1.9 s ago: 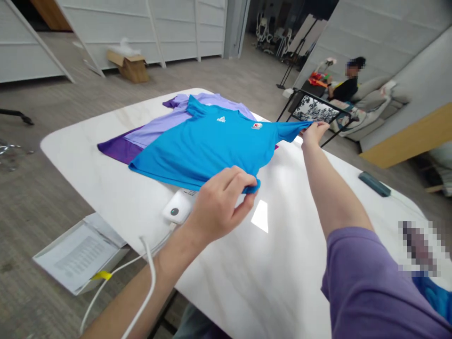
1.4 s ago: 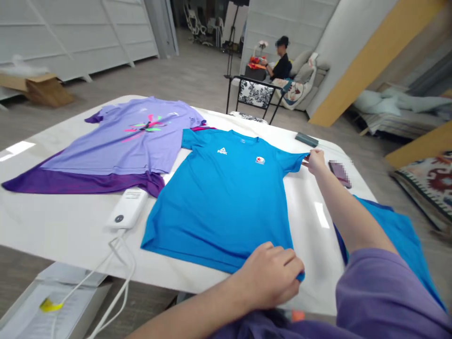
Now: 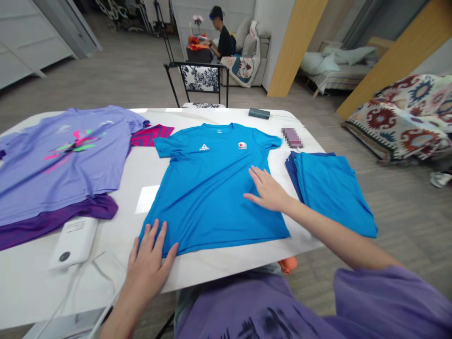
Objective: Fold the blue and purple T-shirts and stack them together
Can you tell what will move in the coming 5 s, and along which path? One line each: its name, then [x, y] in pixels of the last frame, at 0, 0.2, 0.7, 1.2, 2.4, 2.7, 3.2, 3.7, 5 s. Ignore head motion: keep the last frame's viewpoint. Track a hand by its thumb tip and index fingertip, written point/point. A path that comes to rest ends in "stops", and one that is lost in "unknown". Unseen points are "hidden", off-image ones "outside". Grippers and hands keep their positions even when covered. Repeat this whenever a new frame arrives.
bright blue T-shirt: [215, 186] [214, 194] [223, 199] [224, 197] [209, 207] [206, 203] [202, 196] [244, 193] [239, 191]
left hand: [173, 245]/[164, 221] [180, 258]/[170, 233] [182, 169]/[178, 160] [183, 148]/[171, 143] [145, 273]/[140, 278] [145, 274]/[146, 279] [155, 262]/[148, 269] [244, 271]/[243, 261] [269, 244]/[269, 229]
right hand: [244, 194]/[248, 168] [262, 242]/[262, 211] [263, 162]/[265, 148] [254, 142]/[264, 138] [158, 163]/[165, 161] [144, 151]/[155, 144] [162, 116]/[165, 121] [252, 143]/[251, 138] [268, 138]/[275, 135]

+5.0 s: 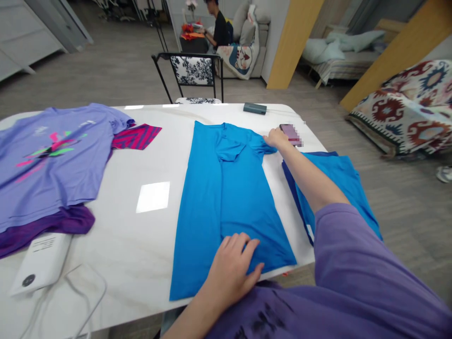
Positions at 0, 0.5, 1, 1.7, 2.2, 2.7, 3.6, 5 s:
bright blue T-shirt: [230, 198] [229, 200] [225, 196] [207, 199] [206, 196] [208, 195] [201, 207] [207, 219]
left hand: [258, 264]/[259, 245] [300, 279]/[291, 262] [262, 259]/[270, 263] [209, 289]/[212, 265] [214, 264]/[222, 239] [216, 267]/[222, 235] [217, 281]/[216, 243] [177, 311]/[191, 296]
right hand: [263, 137]/[271, 133] [268, 139]/[270, 133] [264, 136]/[260, 129] [198, 120]/[201, 112] [195, 144]/[200, 138] [204, 138]/[206, 127] [195, 179]/[196, 159] [243, 290]/[234, 281]

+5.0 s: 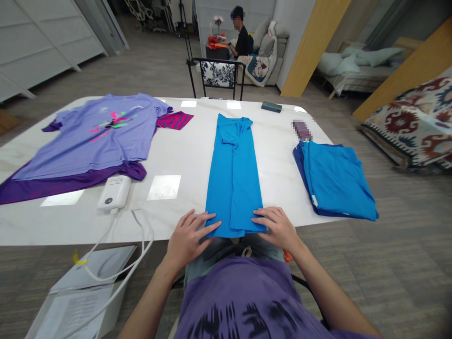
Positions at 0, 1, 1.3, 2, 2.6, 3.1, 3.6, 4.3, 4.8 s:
bright blue T-shirt: [234, 174] [234, 174] [234, 174] [242, 186] [238, 155] [239, 157] [259, 147] outside [362, 169]
left hand: [210, 233]/[222, 223] [211, 233]/[222, 223] [211, 233]/[222, 223] [225, 224]/[242, 210] [232, 139]/[228, 130] [226, 137]/[221, 136] [242, 118]/[232, 111] [399, 87]/[398, 79] [293, 132]/[286, 125]
right hand: [258, 230]/[253, 221] [259, 230]/[253, 221] [258, 229]/[253, 221] [291, 219]/[280, 217] [244, 137]/[246, 131] [247, 136]/[256, 136] [261, 125]/[264, 123] outside [340, 158]/[345, 149]

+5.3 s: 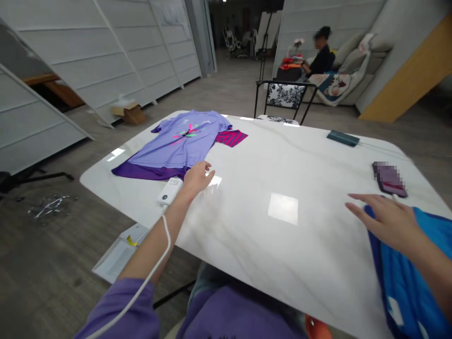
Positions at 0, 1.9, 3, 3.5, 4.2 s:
light purple printed T-shirt: [182, 138] [251, 199] [273, 215] [268, 209] [267, 207]
left hand: [214, 172]/[212, 168] [335, 327]/[339, 315] [256, 160]/[250, 151] [249, 152]/[239, 143] [250, 152]/[239, 143]
right hand: [350, 208]/[349, 199] [331, 169]/[341, 160] [318, 176]/[325, 170] [312, 166]/[321, 158] [312, 165]/[321, 158]

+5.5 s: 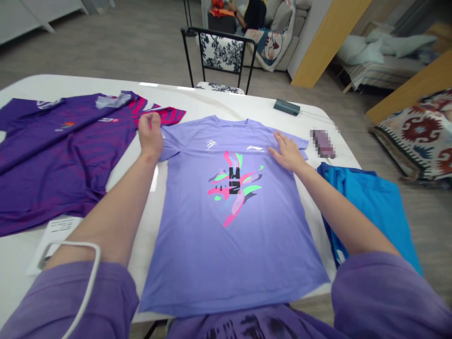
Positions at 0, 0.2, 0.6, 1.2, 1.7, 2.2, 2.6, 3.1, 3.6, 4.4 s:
light purple printed T-shirt: [232, 202] [231, 206] [235, 217] [227, 224] [214, 216] [208, 222] [250, 220] [252, 211] [244, 201] [250, 211]
left hand: [161, 118]/[163, 114] [203, 169]/[199, 151] [206, 257]/[200, 227] [165, 299]/[152, 271] [135, 320]/[129, 323] outside outside [244, 268]/[243, 234] [238, 266]/[237, 230] [238, 267]/[238, 234]
right hand: [270, 151]/[273, 136] [259, 196]/[261, 169] [286, 250]/[293, 221] [261, 245]/[261, 215] [123, 153]/[141, 144] [134, 118]/[145, 127] [242, 115]/[244, 122] [229, 126]/[228, 127] [213, 112]/[213, 113] [254, 137]/[256, 137]

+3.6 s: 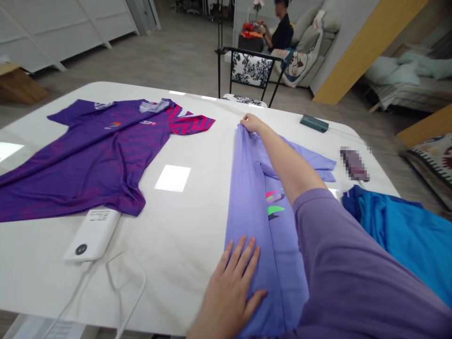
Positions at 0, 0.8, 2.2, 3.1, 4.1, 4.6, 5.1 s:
light purple printed T-shirt: [268, 217] [274, 228] [272, 230] [270, 238] [252, 239] [252, 236] [256, 237]
left hand: [262, 290]/[263, 249] [262, 291]/[266, 253] [256, 318]/[266, 277] outside [240, 333]/[245, 310] [241, 336]/[253, 299] [243, 338]/[257, 293]
right hand: [242, 123]/[241, 124] [280, 150]/[283, 151] [328, 167]/[338, 167] [332, 168]/[336, 157] unknown

